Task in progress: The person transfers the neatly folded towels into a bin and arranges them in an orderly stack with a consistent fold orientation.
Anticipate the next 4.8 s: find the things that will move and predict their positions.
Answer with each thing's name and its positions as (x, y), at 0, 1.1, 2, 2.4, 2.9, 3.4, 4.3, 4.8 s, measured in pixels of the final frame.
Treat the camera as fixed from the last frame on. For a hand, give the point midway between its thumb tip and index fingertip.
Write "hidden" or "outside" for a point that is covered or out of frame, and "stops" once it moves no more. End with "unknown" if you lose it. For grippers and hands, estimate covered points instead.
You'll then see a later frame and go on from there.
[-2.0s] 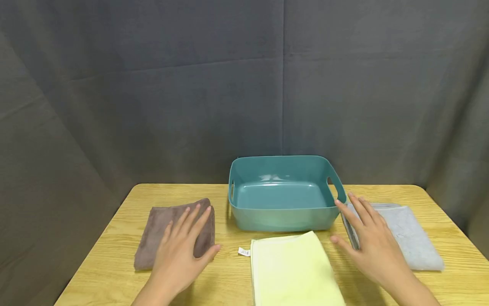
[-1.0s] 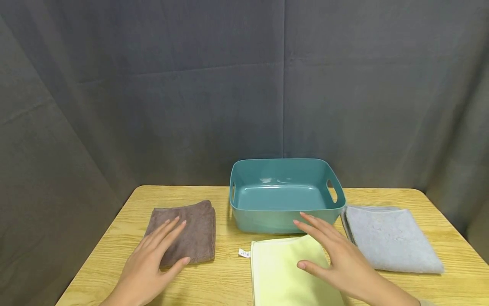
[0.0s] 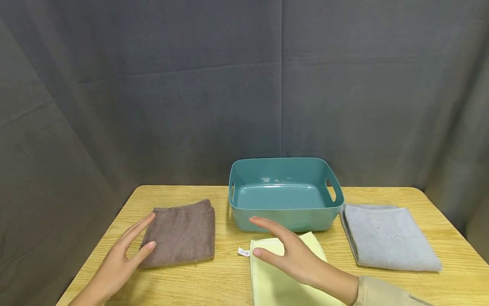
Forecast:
left hand: (162, 224) (145, 213) (146, 208) (146, 210) (153, 215) (154, 218) (158, 222) (157, 232)
right hand: (253, 229) (207, 217) (206, 209) (205, 209) (208, 211) (212, 208) (212, 215) (212, 220)

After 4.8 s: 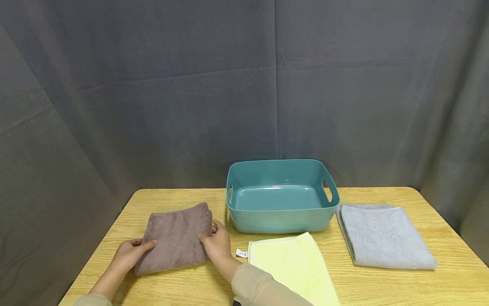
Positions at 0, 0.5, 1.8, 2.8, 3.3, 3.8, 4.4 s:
brown folded towel: (176, 240) (174, 241) (169, 247) (174, 257) (185, 262) (200, 266) (223, 265)
left hand: (156, 235) (155, 235) (149, 234) (149, 240) (157, 248) (169, 253) (191, 254)
right hand: (211, 222) (208, 224) (205, 231) (215, 240) (225, 246) (239, 249) (261, 249)

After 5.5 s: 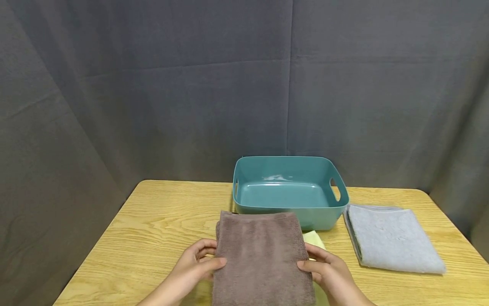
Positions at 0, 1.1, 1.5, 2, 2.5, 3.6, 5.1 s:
brown folded towel: (261, 260) (282, 261) (286, 259) (292, 254) (294, 248) (291, 234) (290, 203)
left hand: (225, 245) (244, 246) (247, 245) (253, 240) (256, 234) (251, 222) (253, 193)
right hand: (296, 246) (314, 246) (319, 246) (325, 242) (329, 238) (327, 223) (321, 193)

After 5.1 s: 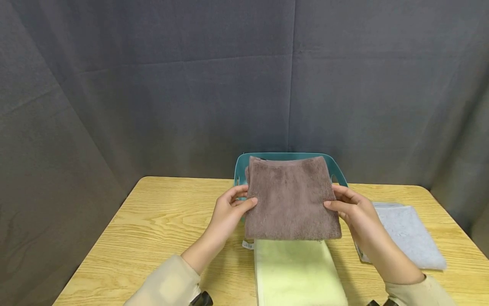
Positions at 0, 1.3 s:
brown folded towel: (291, 200) (291, 177)
left hand: (254, 190) (256, 170)
right hand: (322, 190) (322, 172)

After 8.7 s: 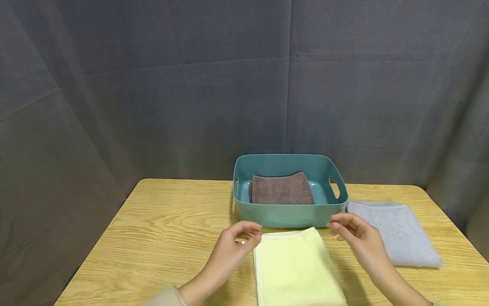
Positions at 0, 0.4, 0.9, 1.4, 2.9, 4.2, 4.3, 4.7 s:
left hand: (262, 226) (262, 236) (261, 245) (261, 254) (257, 256) (262, 253) stops
right hand: (327, 217) (325, 224) (325, 231) (326, 238) (328, 247) (319, 245) stops

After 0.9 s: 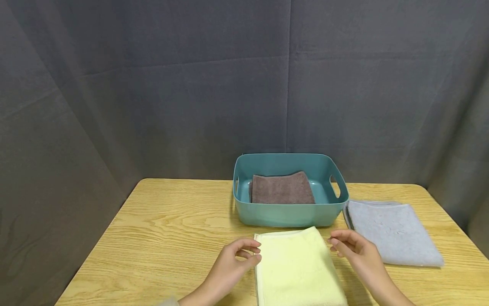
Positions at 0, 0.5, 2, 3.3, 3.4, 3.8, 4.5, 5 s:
left hand: (261, 245) (261, 254) (258, 256) (262, 253) stops
right hand: (326, 230) (327, 238) (328, 247) (320, 245) stops

